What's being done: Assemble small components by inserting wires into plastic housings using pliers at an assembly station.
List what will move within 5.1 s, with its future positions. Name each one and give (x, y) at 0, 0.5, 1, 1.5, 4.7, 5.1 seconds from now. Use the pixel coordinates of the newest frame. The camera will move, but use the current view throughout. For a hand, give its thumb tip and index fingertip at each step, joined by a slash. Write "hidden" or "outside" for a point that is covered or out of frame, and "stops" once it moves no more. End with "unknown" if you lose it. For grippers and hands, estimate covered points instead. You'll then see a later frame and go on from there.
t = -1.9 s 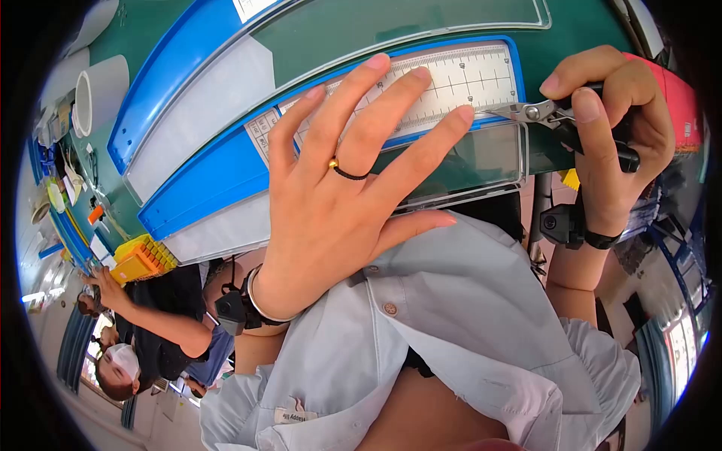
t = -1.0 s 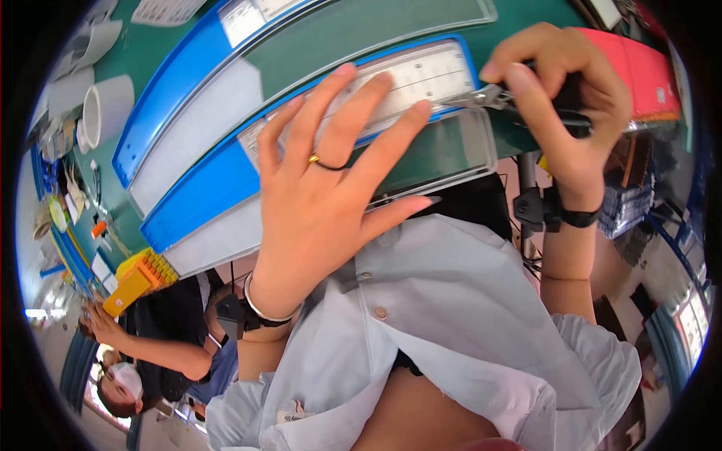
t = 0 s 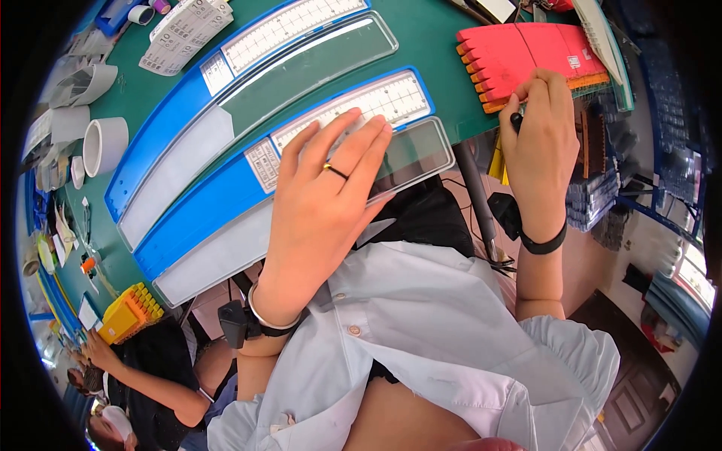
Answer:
black-handled needle-nose pliers: (517, 120) (543, 105) (525, 117) (484, 144) (303, 206) (304, 204)
thin fishing line with hooks: hidden hidden hidden hidden (268, 234) (290, 228)
left hand: (373, 195)/(389, 131) (446, 199)/(462, 118) (498, 335)/(496, 313) (157, 270)/(156, 263) (153, 265)/(148, 288) unknown

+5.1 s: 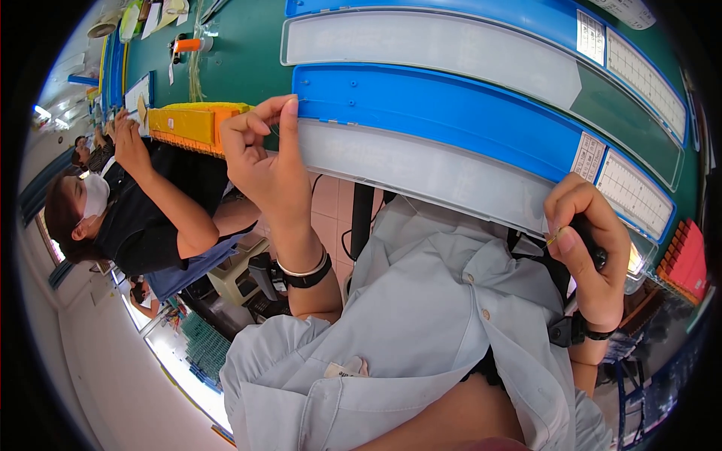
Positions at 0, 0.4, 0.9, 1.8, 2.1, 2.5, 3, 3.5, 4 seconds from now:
black-handled needle-nose pliers: (587, 242) (587, 242) (615, 245) (690, 266) (673, 250) (670, 240) (666, 243) (661, 239) (659, 241)
thin fishing line with hooks: (551, 238) (549, 238) (586, 233) (631, 209) (633, 212) (642, 212) (637, 216) (633, 214) (630, 215)
right hand: (558, 234)/(559, 227) (556, 232)/(560, 228) (590, 236)/(596, 229) (702, 266)/(707, 244) (692, 271)/(691, 231) (683, 255)/(684, 234) (674, 247)/(682, 247) (670, 231)/(680, 246) (668, 234)/(680, 249)

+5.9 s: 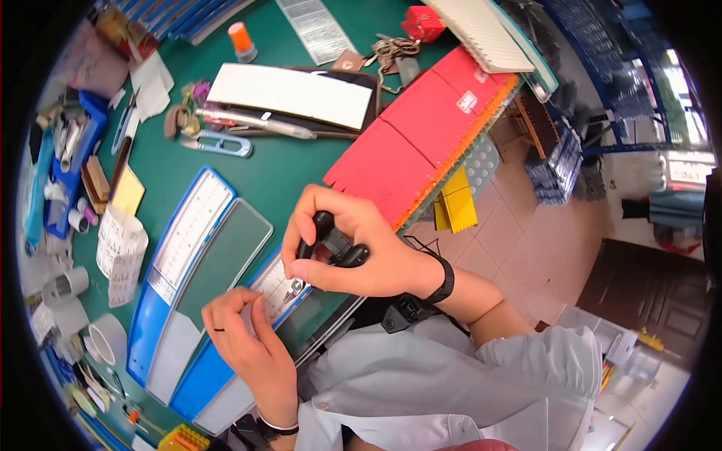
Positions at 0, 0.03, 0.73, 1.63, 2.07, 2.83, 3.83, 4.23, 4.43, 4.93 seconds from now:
black-handled needle-nose pliers: (318, 253) (320, 253) (329, 246) (578, 131) (548, 94) (530, 111) (376, 273) (387, 301) (392, 284) (324, 258)
left hand: (260, 301)/(256, 298) (259, 303)/(255, 300) (279, 291)/(274, 288) (275, 298)/(270, 299) (285, 298)/(281, 300) (293, 290)/(287, 287) (274, 293)/(258, 288) (267, 304)/(250, 299) (269, 300)/(253, 301) (275, 300)/(248, 299)
right hand: (296, 271)/(317, 238) (293, 277)/(314, 242) (313, 238)/(332, 213) (560, 114)/(578, 107) (545, 90)/(542, 73) (527, 105)/(522, 85) (379, 263)/(361, 220) (379, 264)/(361, 258) (416, 252)/(379, 242) (316, 267)/(339, 217)

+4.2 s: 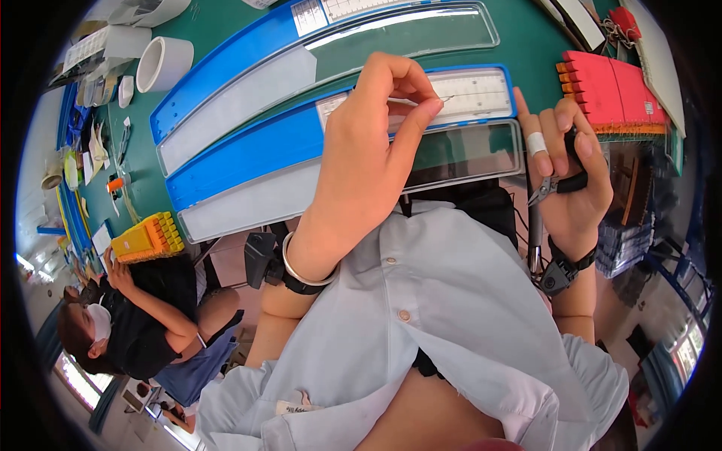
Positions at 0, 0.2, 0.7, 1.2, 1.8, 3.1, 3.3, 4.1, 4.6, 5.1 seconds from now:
black-handled needle-nose pliers: (561, 180) (572, 169) (529, 105) (526, 108) (524, 106) (523, 107) (538, 121) (536, 122) (532, 119) (524, 109)
thin fishing line with hooks: (450, 98) (452, 100) (455, 101) (459, 106) (462, 108) (472, 117) (478, 124) (480, 126) (471, 127) (466, 117)
left hand: (436, 103)/(422, 85) (438, 104)/(428, 87) (443, 108)/(422, 83) (441, 113)/(424, 85) (441, 112)/(428, 88) (453, 204)/(455, 133) (455, 204)/(454, 135) unknown
right hand: (589, 137)/(562, 128) (626, 147)/(584, 128) (534, 99)/(562, 86) (537, 101)/(564, 94) (536, 98)/(562, 92) (548, 84)/(556, 92) (563, 96)/(570, 105) (560, 101)/(575, 109) (552, 97)/(569, 107) (537, 92)/(560, 94)

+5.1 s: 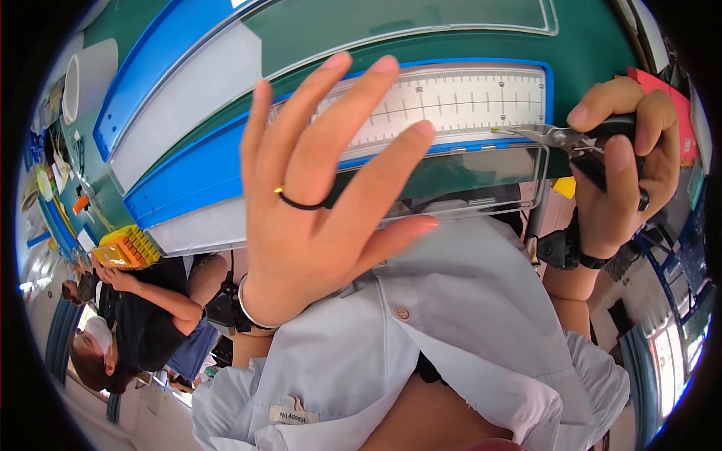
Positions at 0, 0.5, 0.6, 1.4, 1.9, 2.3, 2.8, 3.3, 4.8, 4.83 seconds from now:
black-handled needle-nose pliers: (584, 143) (513, 141) (511, 140) (530, 143) (516, 145) (510, 140) (507, 141) (520, 143) (587, 151) (584, 151)
thin fishing line with hooks: (499, 130) (419, 137) (419, 137) (419, 137) (417, 138) (419, 137) (419, 138) (421, 139) (497, 132) (497, 132)
left hand: (422, 222)/(410, 130) (387, 213)/(390, 145) (387, 213)/(390, 146) (380, 204)/(385, 144) (378, 204)/(384, 145) (379, 203)/(389, 141) (380, 206)/(387, 142) (377, 201)/(384, 140) (456, 210)/(459, 135) (455, 209)/(459, 135)
right hand: (614, 137)/(634, 139) (522, 154)/(578, 125) (516, 155)/(577, 130) (535, 190)/(590, 124) (513, 187)/(577, 120) (526, 194)/(579, 109) (520, 223)/(578, 117) (555, 227)/(581, 111) (620, 168)/(630, 152) (619, 165)/(629, 151)

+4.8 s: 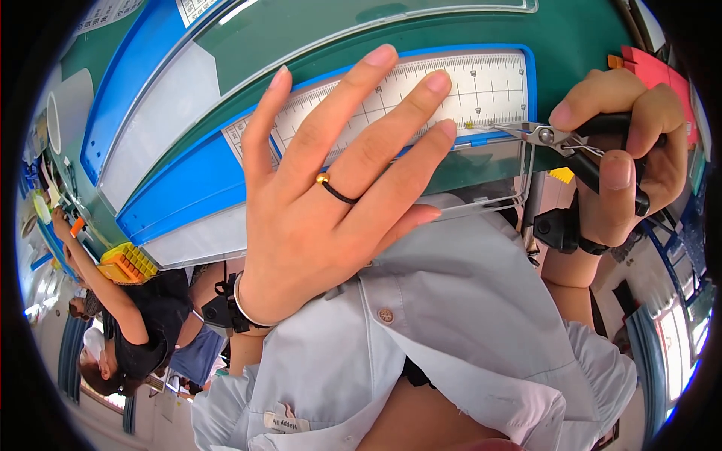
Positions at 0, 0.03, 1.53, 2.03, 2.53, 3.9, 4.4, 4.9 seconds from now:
black-handled needle-nose pliers: (574, 142) (571, 142) (582, 149) (652, 184) (636, 168) hidden (479, 311) (409, 305)
thin fishing line with hooks: hidden hidden hidden hidden hidden hidden (250, 404) (229, 342)
left hand: (433, 211)/(430, 131) (432, 210)/(430, 131) (414, 199)/(405, 105) (409, 181)/(396, 117) (406, 171)/(403, 115) (258, 346)/(278, 340) (138, 245)/(127, 245) (127, 249)/(125, 254)
right hand: (612, 163)/(626, 141) (611, 160)/(624, 140) (605, 155)/(626, 149) (651, 153)/(663, 154) (646, 145)/(656, 148) unknown

